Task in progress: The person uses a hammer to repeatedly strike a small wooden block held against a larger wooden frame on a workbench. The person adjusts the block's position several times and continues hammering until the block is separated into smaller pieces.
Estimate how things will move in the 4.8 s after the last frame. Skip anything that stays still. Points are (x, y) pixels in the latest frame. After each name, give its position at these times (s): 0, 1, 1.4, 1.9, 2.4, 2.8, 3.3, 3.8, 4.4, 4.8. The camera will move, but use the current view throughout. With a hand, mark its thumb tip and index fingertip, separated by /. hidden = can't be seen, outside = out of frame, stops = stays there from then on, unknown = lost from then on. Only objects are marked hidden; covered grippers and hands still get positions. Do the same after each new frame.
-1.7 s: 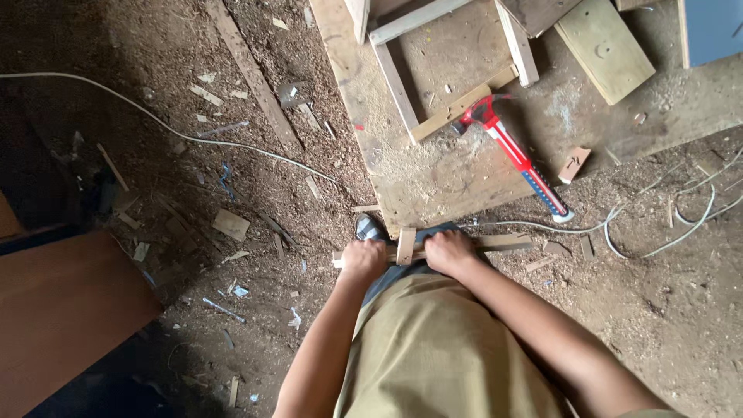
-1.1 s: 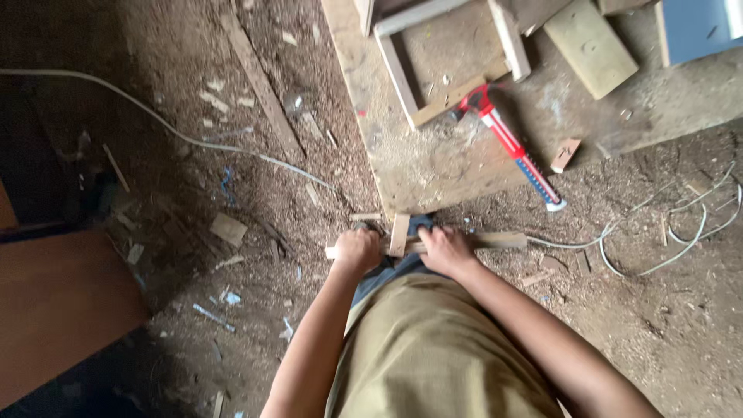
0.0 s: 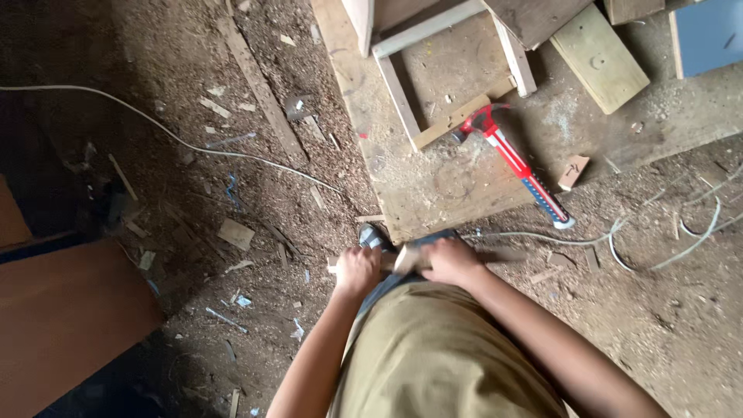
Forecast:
long wooden strip: (426, 260) (440, 234) (447, 227) (433, 224) (442, 224) (460, 233) (454, 223) (440, 203) (466, 213) (452, 217)
small wooden block: (405, 260) (423, 243) (430, 237) (417, 230) (430, 234) (438, 243) (428, 227) (424, 206) (462, 238) (451, 235)
left hand: (378, 259)/(374, 255) (436, 243)/(439, 248) (450, 237)/(443, 243) (441, 216)/(435, 230) (467, 242)/(450, 221) (468, 268)/(448, 241) (454, 234)/(444, 214) (453, 203)/(432, 210) (482, 276)/(454, 194) (488, 258)/(439, 209)
right hand: (426, 272)/(429, 261) (459, 261)/(461, 246) (460, 252)/(450, 235) (446, 224)/(444, 244) (452, 245)/(444, 227) (453, 264)/(445, 246) (450, 246)/(441, 236) (444, 214)/(447, 213) (465, 241)/(470, 243) (451, 238)/(442, 223)

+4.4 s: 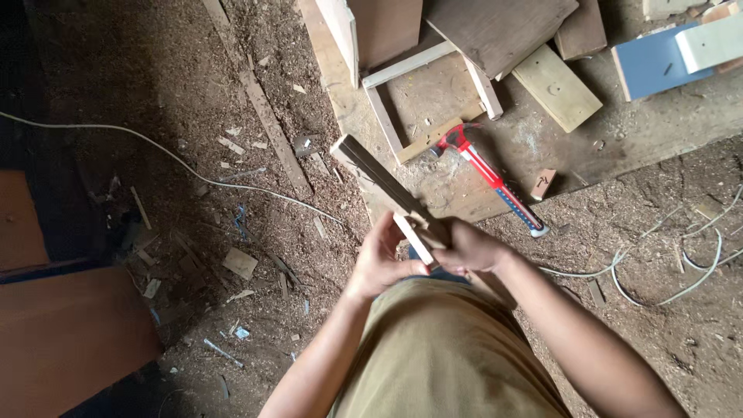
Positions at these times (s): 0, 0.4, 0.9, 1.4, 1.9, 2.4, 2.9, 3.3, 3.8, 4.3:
long wooden strip: (427, 224) (415, 228) (409, 221) (426, 231) (439, 228) (438, 228) (412, 225) (419, 231) (429, 235) (422, 231)
small wooden block: (413, 238) (408, 238) (397, 221) (404, 233) (415, 240) (417, 237) (400, 230) (402, 239) (403, 245) (399, 234)
left hand: (425, 269)/(410, 204) (436, 258)/(400, 217) (412, 222)/(399, 214) (422, 244)/(417, 217) (427, 271)/(408, 210) (428, 271)/(410, 208) (427, 247)/(391, 223) (429, 256)/(408, 218) (421, 278)/(411, 221) (416, 245)/(401, 222)
right hand: (424, 249)/(432, 253) (413, 246)/(408, 234) (408, 228)/(404, 220) (432, 241)/(428, 230) (438, 258)/(441, 259) (424, 250)/(432, 253) (413, 232)/(418, 226) (424, 242)/(421, 233) (429, 266)/(432, 263) (420, 245)/(419, 235)

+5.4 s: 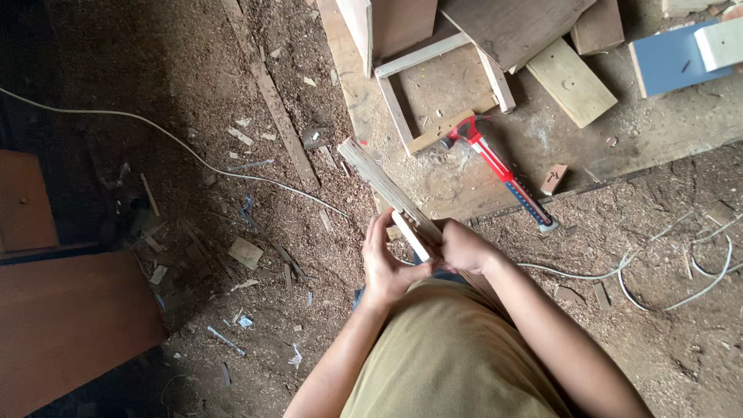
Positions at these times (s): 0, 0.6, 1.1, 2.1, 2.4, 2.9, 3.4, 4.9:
left hand: (441, 267)/(393, 207) (428, 248)/(420, 225) (432, 243)/(417, 217) (428, 250)/(410, 236) (427, 248)/(407, 237) (410, 234)/(400, 228) (409, 233)/(404, 223) (414, 238)/(408, 220)
right hand: (427, 252)/(421, 251) (426, 261)/(422, 224) (429, 256)/(424, 231) (418, 253)/(418, 241) (421, 244)/(418, 236) (423, 245)/(419, 233) (426, 247)/(418, 224) (424, 228)/(415, 225)

